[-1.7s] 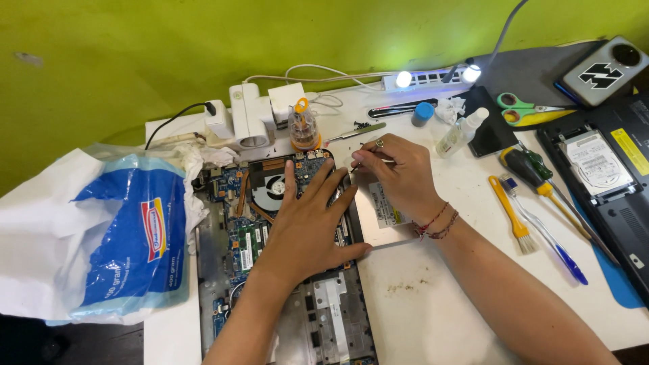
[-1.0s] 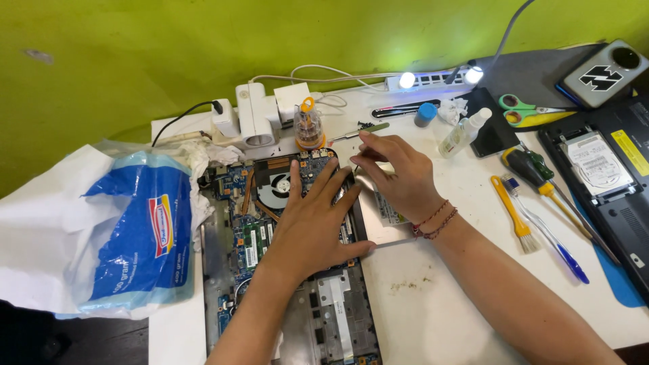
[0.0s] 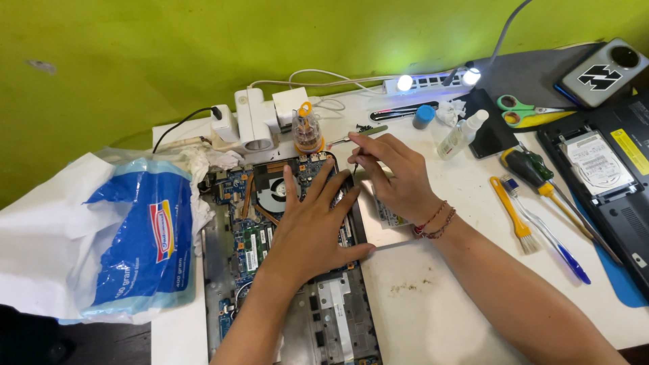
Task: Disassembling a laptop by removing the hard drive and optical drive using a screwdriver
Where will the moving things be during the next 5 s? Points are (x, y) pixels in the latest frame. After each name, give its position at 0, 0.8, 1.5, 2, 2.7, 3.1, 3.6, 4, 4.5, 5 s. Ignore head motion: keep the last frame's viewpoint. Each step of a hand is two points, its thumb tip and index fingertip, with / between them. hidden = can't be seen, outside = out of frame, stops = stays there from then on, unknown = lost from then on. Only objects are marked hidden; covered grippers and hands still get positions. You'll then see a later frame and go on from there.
small metal precision screwdriver: (358, 158) (359, 157) (359, 159) (360, 161) (379, 143) (390, 138) (396, 133) (399, 134) (448, 152) (443, 145)
left hand: (374, 249)/(358, 192) (375, 249)/(357, 193) (374, 248)/(358, 193) (375, 248)/(357, 192) (373, 249)/(357, 190) (375, 246)/(358, 188) (403, 229)/(380, 167) (400, 230)/(378, 170) (412, 235)/(394, 177) (432, 240)/(416, 175)
right hand: (360, 155)/(350, 137) (363, 152)/(353, 134) (363, 153)/(355, 138) (362, 153)/(356, 141) (381, 135)/(389, 125) (394, 124)/(399, 124) (399, 121)/(404, 122) (409, 125)/(416, 123) (455, 146)/(465, 142) (446, 137)/(457, 136)

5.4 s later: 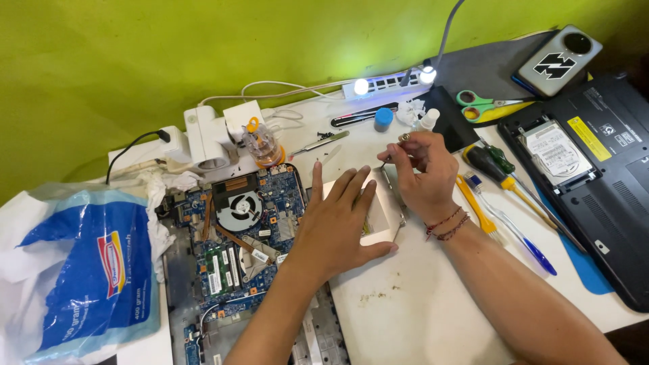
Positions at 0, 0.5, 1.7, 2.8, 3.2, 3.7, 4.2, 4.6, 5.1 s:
small metal precision screwdriver: (393, 152) (392, 152) (388, 155) (386, 155) (385, 157) (385, 155) (382, 155) (371, 159) (372, 161)
left hand: (395, 247)/(374, 183) (397, 249)/(374, 183) (395, 246)/(374, 184) (396, 247)/(374, 184) (394, 247)/(373, 185) (395, 247)/(374, 185) (394, 247)/(374, 185) (400, 231)/(360, 177) (395, 223)/(349, 173)
right hand: (395, 143)/(404, 142) (384, 148)/(403, 143) (385, 149)/(390, 136) (389, 147)/(392, 132) (386, 148)/(389, 132) (389, 148)/(390, 129) (389, 149)/(400, 137) (381, 154)/(397, 148) (380, 154)/(396, 151)

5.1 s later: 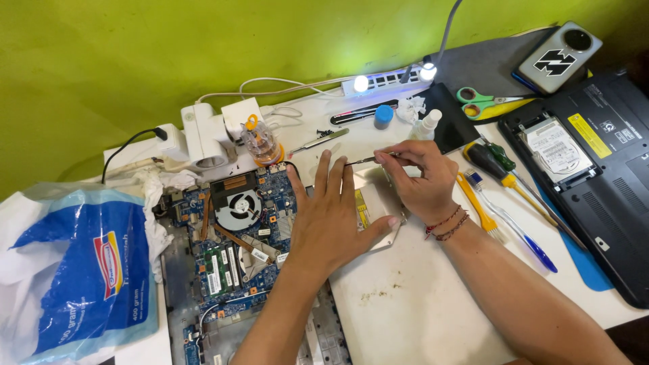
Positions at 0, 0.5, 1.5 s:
small metal precision screwdriver: (372, 158) (374, 157) (415, 204)
left hand: (396, 221)/(349, 171) (391, 211)/(350, 169) (392, 250)/(387, 195)
right hand: (380, 151)/(396, 148) (385, 150)/(401, 147) (426, 188)/(436, 181)

